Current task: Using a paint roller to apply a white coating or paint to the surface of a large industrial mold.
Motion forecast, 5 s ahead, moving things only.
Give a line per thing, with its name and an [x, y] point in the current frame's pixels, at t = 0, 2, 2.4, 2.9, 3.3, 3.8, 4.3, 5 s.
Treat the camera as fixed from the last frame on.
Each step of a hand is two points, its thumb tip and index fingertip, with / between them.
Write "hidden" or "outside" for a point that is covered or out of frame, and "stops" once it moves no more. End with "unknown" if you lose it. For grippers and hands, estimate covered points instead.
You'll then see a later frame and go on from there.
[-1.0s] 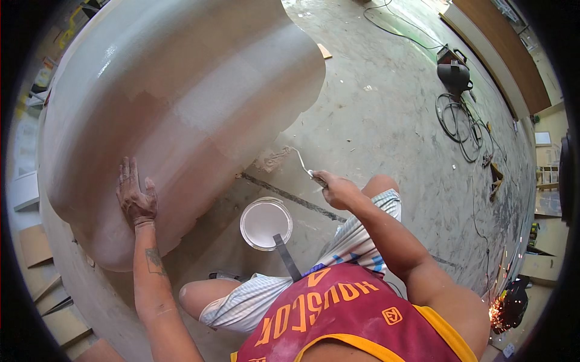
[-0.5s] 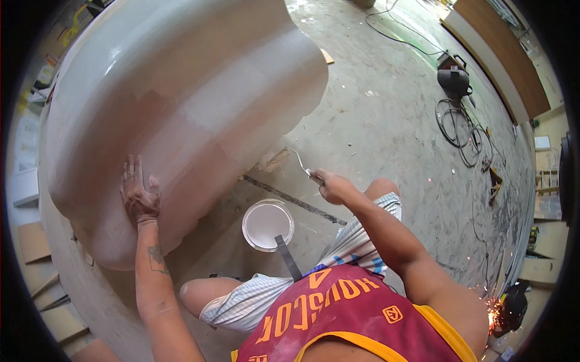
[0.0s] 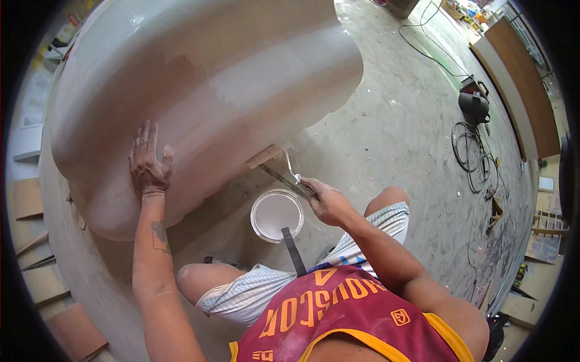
small paint roller: [287, 161] [285, 151] [286, 160] [281, 151] [289, 150] [258, 114] [222, 51] [178, 15]
left hand: [165, 149]/[155, 123] [167, 148]/[157, 122] [170, 148]/[160, 122] [169, 139]/[161, 117] [168, 138]/[158, 114] [172, 144]/[161, 121] [173, 149]/[163, 129] [152, 169]/[141, 147]
right hand: [312, 197]/[304, 177] [309, 214]/[302, 192] [308, 210]/[309, 191] [306, 195]/[308, 186] [306, 194]/[308, 198] [279, 169]/[282, 172] [248, 105]/[257, 108] [198, 43]/[213, 41]

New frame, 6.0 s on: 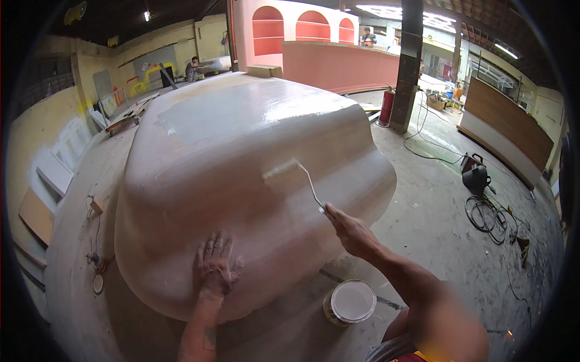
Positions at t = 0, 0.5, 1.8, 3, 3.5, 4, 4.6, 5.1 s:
small paint roller: [307, 179] [298, 119] [345, 127] [384, 212] [382, 213] [377, 216] [366, 252] [363, 222]
left hand: [239, 261]/[229, 238] [235, 259]/[227, 237] [229, 263]/[218, 240] [219, 258]/[207, 236] stops
right hand: [333, 217]/[328, 202] [317, 145]/[312, 137] [361, 157]/[355, 149] [399, 247]/[397, 235] [395, 251]/[395, 237] [390, 257]/[391, 242] [380, 278]/[379, 268] [375, 266]/[378, 250]

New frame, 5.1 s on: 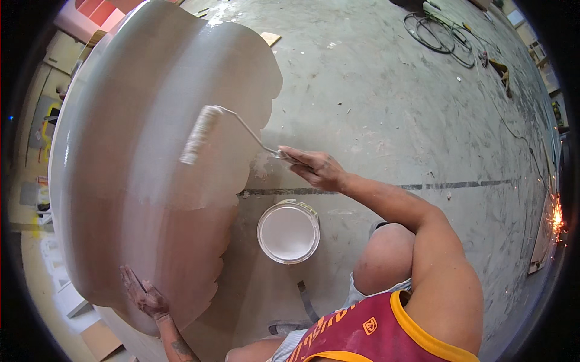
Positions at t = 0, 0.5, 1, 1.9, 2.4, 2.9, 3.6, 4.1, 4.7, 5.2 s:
small paint roller: [241, 125] [281, 161] [278, 165] [265, 170] [236, 232] [234, 295] [230, 263] [266, 286] [243, 283] [267, 319]
open can of white paint: [289, 232] [289, 232] [289, 232] [289, 232] [274, 263] [272, 306] [266, 320] stops
left hand: [144, 280]/[126, 266] [143, 282]/[125, 268] [143, 283]/[126, 269] [255, 261]/[277, 251] [255, 282]/[266, 276] [261, 315]/[268, 312] [184, 339]/[177, 335] [150, 305]/[129, 294] [216, 318]/[201, 310] [147, 295]/[123, 287]
right hand: [296, 169]/[285, 148] [323, 191]/[312, 175] [318, 193]/[310, 180] [316, 204]/[306, 199] [293, 240]/[284, 235] [282, 280]/[271, 280] [296, 310]/[286, 298] [318, 353]/[320, 326] [309, 336]/[313, 312] [319, 346]/[299, 333]

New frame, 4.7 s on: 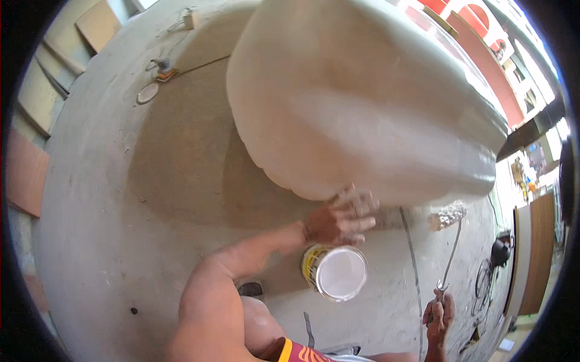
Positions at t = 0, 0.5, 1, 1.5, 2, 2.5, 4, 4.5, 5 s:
small paint roller: [456, 243] [386, 273] [361, 280] [362, 276] [361, 273] [354, 287] [354, 287] [370, 288] [354, 292]
left hand: [361, 224]/[370, 206] [375, 132]/[375, 94] [375, 131]/[372, 93] unknown
right hand: [438, 302]/[433, 294] [413, 320]/[412, 300] [379, 297]/[376, 294] [385, 297]/[384, 295] [380, 289]/[376, 286] [367, 297]/[367, 294] [377, 290]/[373, 285] [390, 314]/[389, 315] [381, 318]/[372, 318]

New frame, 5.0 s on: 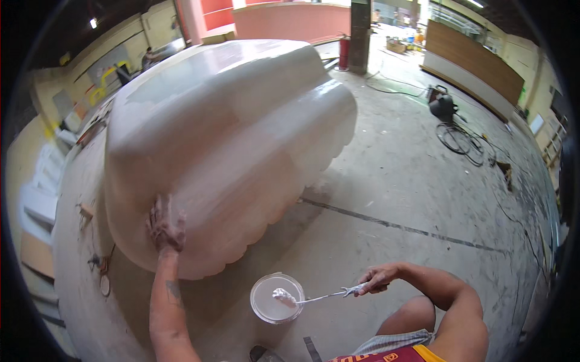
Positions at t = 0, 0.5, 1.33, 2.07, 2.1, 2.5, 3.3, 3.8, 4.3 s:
small paint roller: [315, 298] [314, 295] [221, 113] [218, 107] [217, 101] [239, 117] [235, 99] [213, 120] [161, 98]
left hand: [184, 214]/[168, 196] [176, 211]/[164, 197] [179, 220]/[169, 207] stops
right hand: [362, 293]/[359, 298] [365, 288]/[359, 295] [248, 158]/[244, 144] [249, 151]/[244, 138] [243, 140]/[239, 129] [263, 151]/[259, 137] [261, 136]/[256, 123] [237, 155]/[232, 141] [179, 113]/[181, 111]

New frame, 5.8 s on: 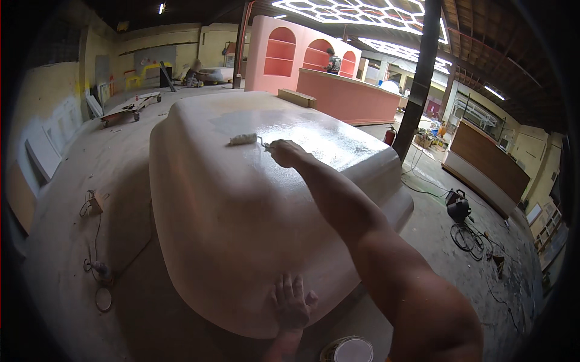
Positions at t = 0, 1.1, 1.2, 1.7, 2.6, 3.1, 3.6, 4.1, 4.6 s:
small paint roller: [257, 140] [302, 181] [336, 206] [304, 195] [317, 250] [332, 274] [317, 207] [329, 219] [341, 235]
left hand: [306, 295]/[292, 280] [292, 297]/[279, 282] [294, 295]/[280, 280] [281, 293]/[271, 277] [281, 292]/[272, 279] [281, 292]/[273, 280] [276, 293]/[270, 280] stops
right hand: [270, 156]/[266, 156] [339, 208]/[330, 198] [367, 242]/[360, 230] [320, 246]/[317, 232] [332, 294]/[333, 281] [352, 314]/[352, 303] [334, 256]/[332, 241] [342, 267]/[342, 253] [359, 271]/[357, 261]

